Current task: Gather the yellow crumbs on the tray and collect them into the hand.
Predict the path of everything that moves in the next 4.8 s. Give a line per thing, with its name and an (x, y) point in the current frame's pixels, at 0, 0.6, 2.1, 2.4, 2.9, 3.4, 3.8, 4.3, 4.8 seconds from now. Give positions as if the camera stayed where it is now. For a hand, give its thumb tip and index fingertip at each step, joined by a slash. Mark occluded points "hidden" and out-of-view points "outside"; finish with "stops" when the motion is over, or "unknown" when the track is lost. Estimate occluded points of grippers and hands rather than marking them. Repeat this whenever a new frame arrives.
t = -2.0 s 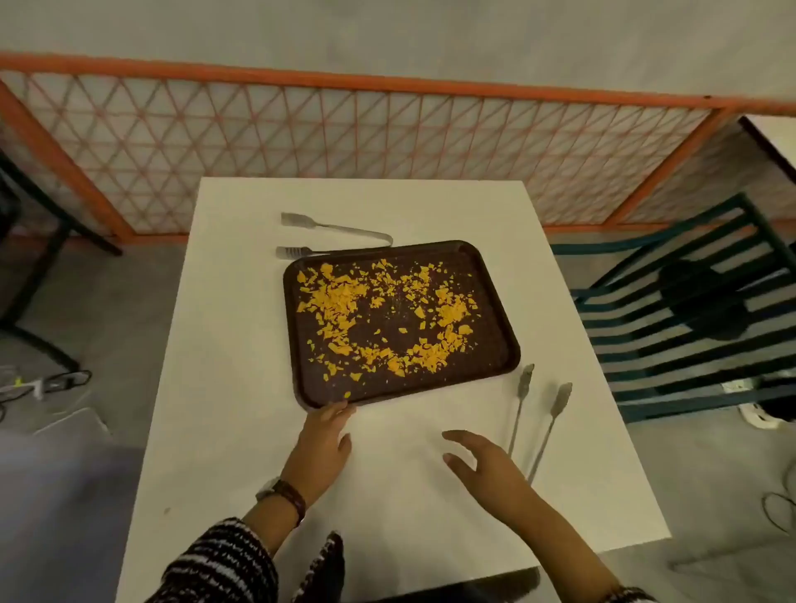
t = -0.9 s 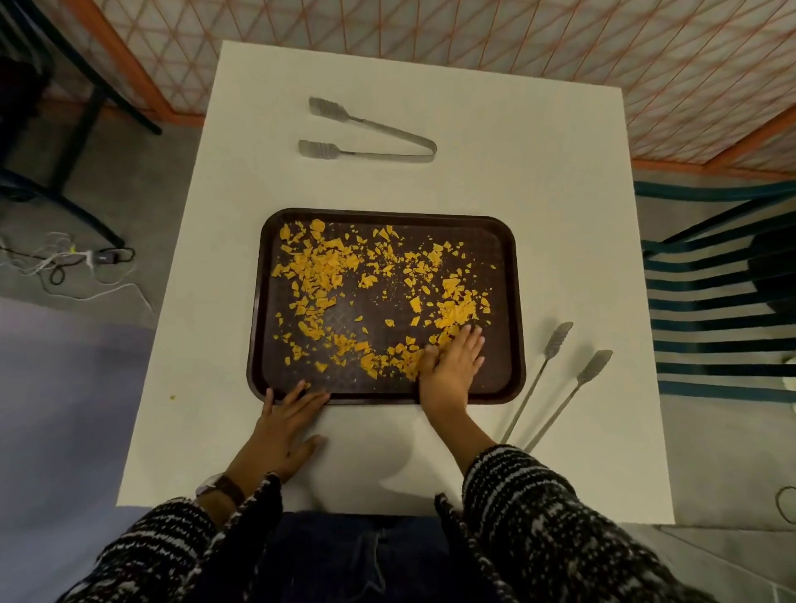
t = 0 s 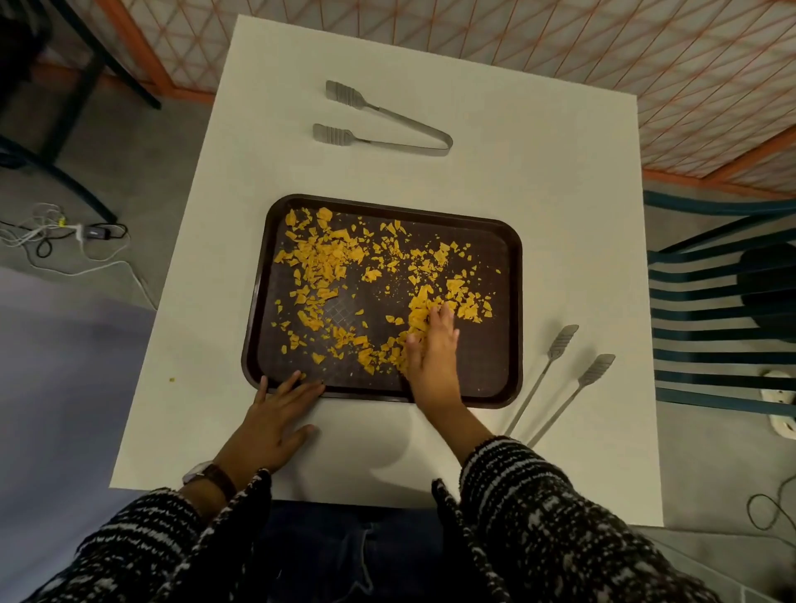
yellow crumbs: (377, 291) (367, 292) (349, 297) (354, 299) (353, 300) (348, 299) stops
left hand: (319, 425)/(317, 378) (256, 315)/(256, 312) (255, 325)/(261, 319) (255, 324)/(261, 319) (255, 324)/(259, 320) stops
right hand: (408, 331)/(435, 303) (426, 317)/(448, 291) (395, 277)/(404, 245) (402, 260)/(416, 229) (444, 276)/(452, 253) (421, 300)/(430, 276) (418, 308)/(442, 293) (463, 336)/(480, 324) (412, 307)/(424, 265)

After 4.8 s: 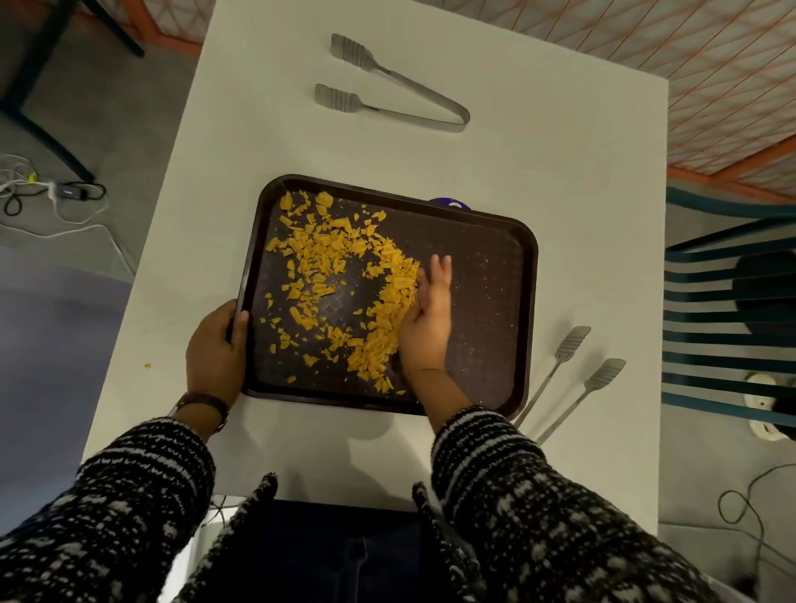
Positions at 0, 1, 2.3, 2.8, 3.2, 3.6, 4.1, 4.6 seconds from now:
yellow crumbs: (348, 288) (358, 285) (369, 286) (382, 288) (377, 294) (380, 298) (385, 304) (379, 299)
dark brown tray: (388, 296) (403, 305) stops
left hand: (244, 310)/(251, 311) (355, 323)/(315, 289) (321, 255)/(287, 224) (384, 297)/(356, 253) (331, 239)/(295, 203) (358, 254)/(326, 214) (384, 267)/(367, 222) (340, 224)/(303, 191)
right hand: (419, 301)/(435, 256) (506, 359)/(524, 336) stops

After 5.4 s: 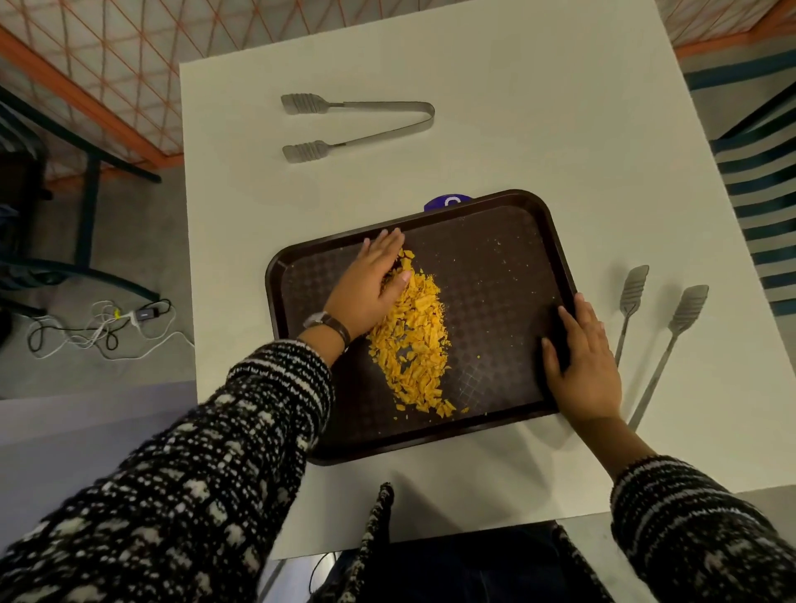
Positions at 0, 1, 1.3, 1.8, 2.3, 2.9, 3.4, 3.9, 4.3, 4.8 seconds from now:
left hand: (406, 268)/(398, 232) (399, 268)/(386, 235) (427, 286)/(430, 264) (385, 281)/(364, 253) (367, 253)/(350, 224) (436, 284)/(437, 260) (346, 269)/(317, 244) (402, 323)/(393, 283) (387, 425)/(354, 326) (428, 392)/(380, 304)
right hand: (546, 337)/(563, 306) (546, 340)/(564, 308) (546, 339)/(563, 309) (548, 338)/(564, 308) (547, 338)/(564, 308) (549, 335)/(566, 305) (505, 266)/(517, 232) (413, 300)/(406, 276) (513, 394)/(487, 308) (428, 390)/(427, 301)

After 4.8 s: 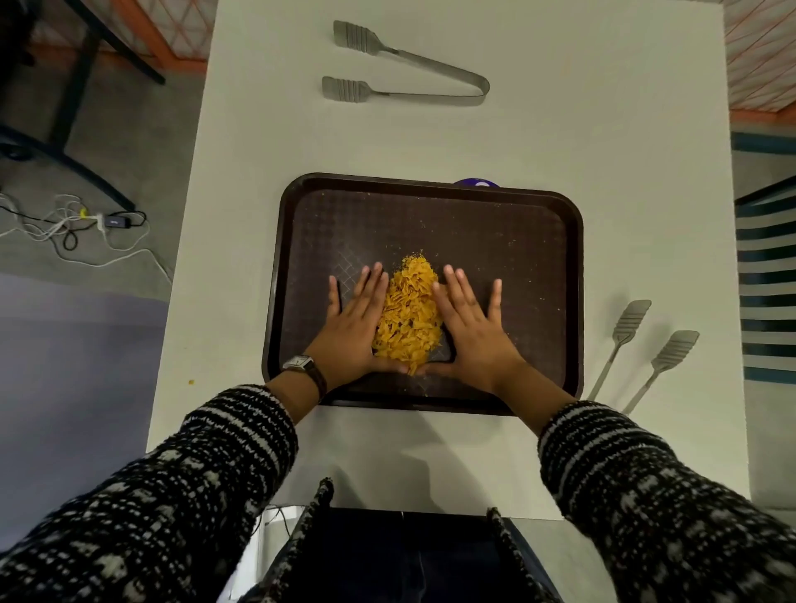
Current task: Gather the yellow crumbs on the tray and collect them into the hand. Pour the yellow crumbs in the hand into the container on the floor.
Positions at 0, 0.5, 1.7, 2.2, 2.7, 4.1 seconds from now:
yellow crumbs: (409, 316) (408, 313) (417, 299) (423, 280) (423, 286) (573, 499)
left hand: (414, 370)/(387, 270) (390, 374)/(367, 274) (423, 351)/(402, 267) (430, 300)/(418, 263) (405, 284)/(412, 266) (559, 471)/(589, 467)
right hand: (413, 368)/(434, 280) (415, 388)/(443, 295) (423, 316)/(449, 276) (405, 300)/(431, 275) (430, 285)/(421, 269) (596, 489)/(590, 470)

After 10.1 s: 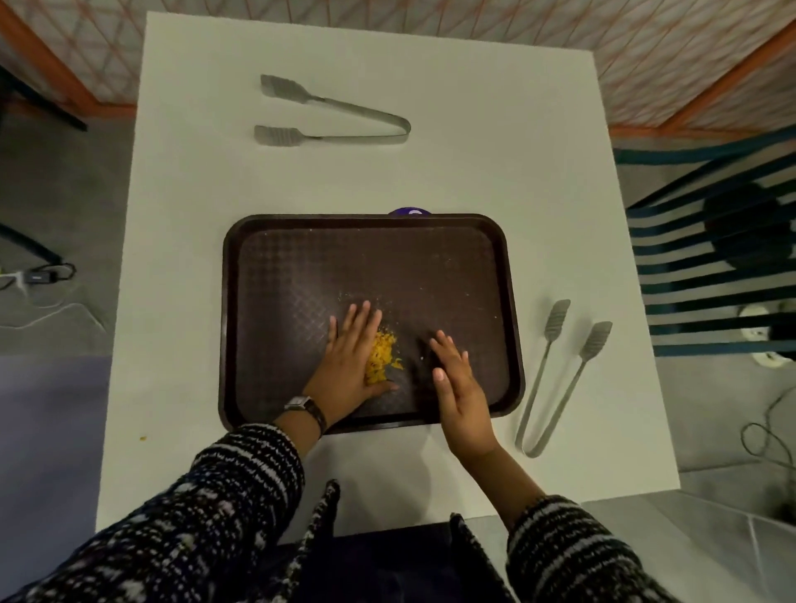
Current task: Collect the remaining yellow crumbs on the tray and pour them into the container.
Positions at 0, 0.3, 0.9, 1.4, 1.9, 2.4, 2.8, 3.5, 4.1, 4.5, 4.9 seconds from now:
yellow crumbs: (381, 356) (396, 357) (380, 348) (298, 341) (289, 348) (293, 347) (377, 370) outside (502, 479) (483, 458) (479, 460)
left hand: (400, 383)/(376, 309) (403, 373)/(408, 343) (377, 326)/(379, 326) (283, 312)/(293, 310) (269, 321)/(281, 315) (276, 318)/(285, 314) (369, 332)/(382, 336) (559, 579)/(577, 589) (508, 467)/(507, 465) (495, 456)/(487, 453) (495, 457)/(487, 457)
right hand: (437, 367)/(430, 338) (448, 375)/(441, 347) (438, 372)/(434, 346) (340, 377)/(370, 302) (367, 352)/(343, 322) (389, 315)/(386, 303) (448, 344)/(431, 327) (627, 574)/(604, 561) (521, 467)/(508, 467) (516, 454)/(501, 450) (529, 457)/(506, 446)

